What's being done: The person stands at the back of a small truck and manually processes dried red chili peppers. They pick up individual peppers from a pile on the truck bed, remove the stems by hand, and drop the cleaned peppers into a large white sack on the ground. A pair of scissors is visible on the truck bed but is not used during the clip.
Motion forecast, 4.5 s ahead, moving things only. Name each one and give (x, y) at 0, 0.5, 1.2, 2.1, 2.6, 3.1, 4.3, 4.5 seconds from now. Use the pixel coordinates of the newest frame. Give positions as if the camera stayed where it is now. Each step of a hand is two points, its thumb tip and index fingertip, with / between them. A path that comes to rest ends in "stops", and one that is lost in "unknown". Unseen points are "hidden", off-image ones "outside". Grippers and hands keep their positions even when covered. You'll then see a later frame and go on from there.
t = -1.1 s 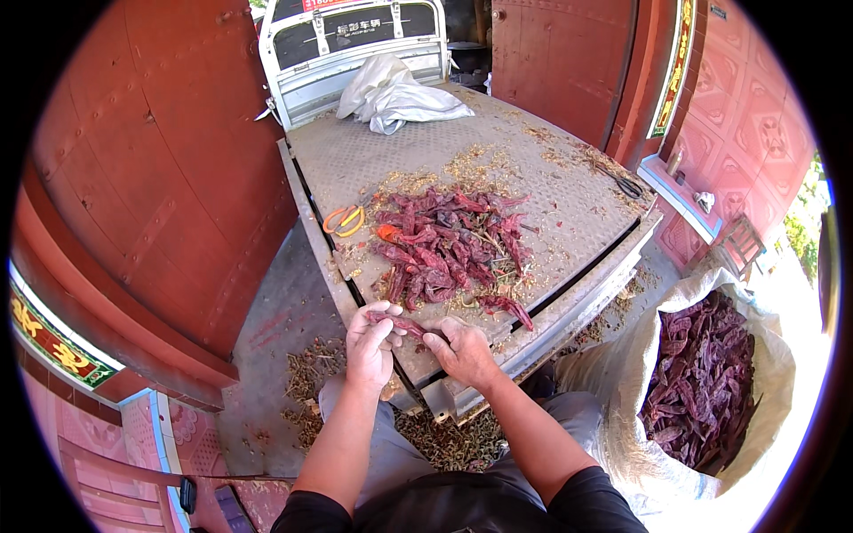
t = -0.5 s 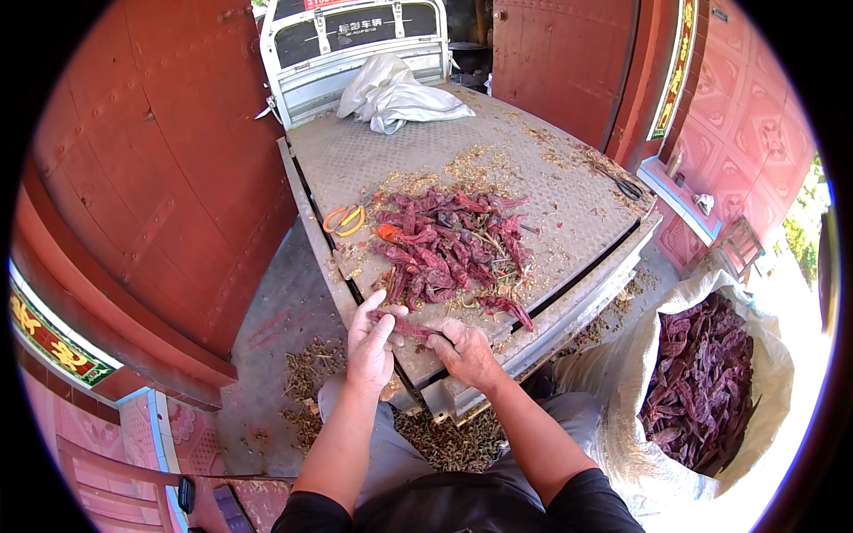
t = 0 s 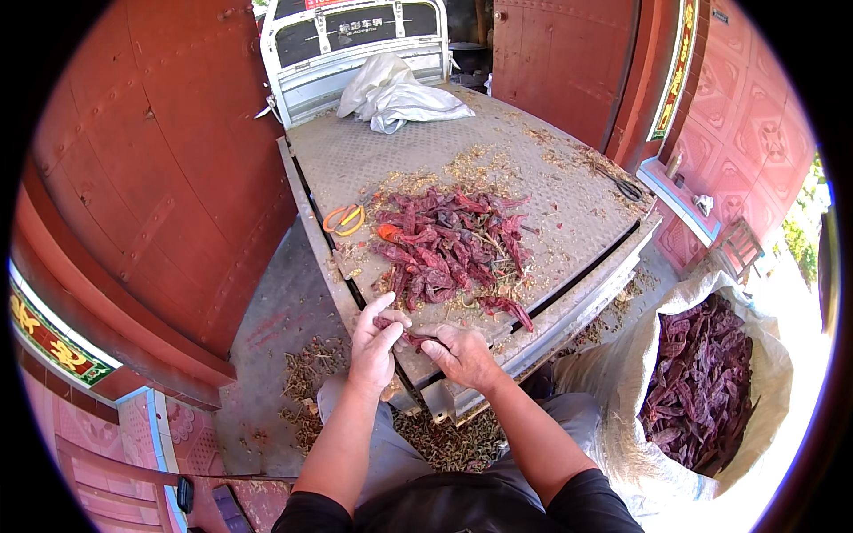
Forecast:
long dried red chili pepper: (408, 334) (412, 331) (411, 331) (405, 327) (414, 331) (420, 326) (513, 298) (630, 321)
left hand: (396, 325)/(388, 296) (402, 327)/(393, 298) (387, 318)/(388, 306) (372, 312)/(374, 301) (393, 321)/(393, 312) (413, 328)/(412, 316) (410, 317)/(418, 307) (401, 322)/(406, 312)
right hand: (422, 349)/(417, 332) (428, 344)/(427, 334) (431, 340)/(431, 333) (428, 340)/(432, 337) (432, 338)/(436, 340) (426, 344)/(436, 344) (520, 324)/(517, 315) (624, 346)/(626, 331)

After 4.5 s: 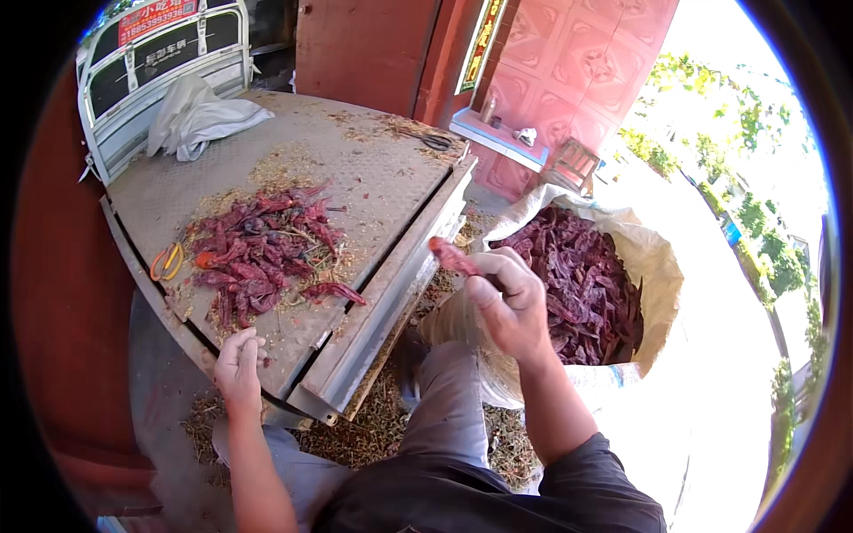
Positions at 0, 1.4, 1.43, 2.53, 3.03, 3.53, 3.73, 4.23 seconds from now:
small dark dried chili pepper: hidden hidden hidden hidden hidden (288, 291) (283, 294) (282, 339)
left hand: (250, 341)/(252, 330) (273, 346)/(275, 339) (273, 347)/(276, 340) (287, 360)/(289, 353) (283, 351)/(286, 345) (280, 348)/(283, 342) (280, 347)/(282, 340) (264, 341)/(260, 325)
right hand: (458, 284)/(456, 270) (339, 298)/(338, 282) (336, 297)/(336, 280) (310, 224)/(307, 202) (293, 296)/(272, 254) (293, 301)/(282, 281) (289, 297)/(281, 284) (290, 323)/(282, 320)

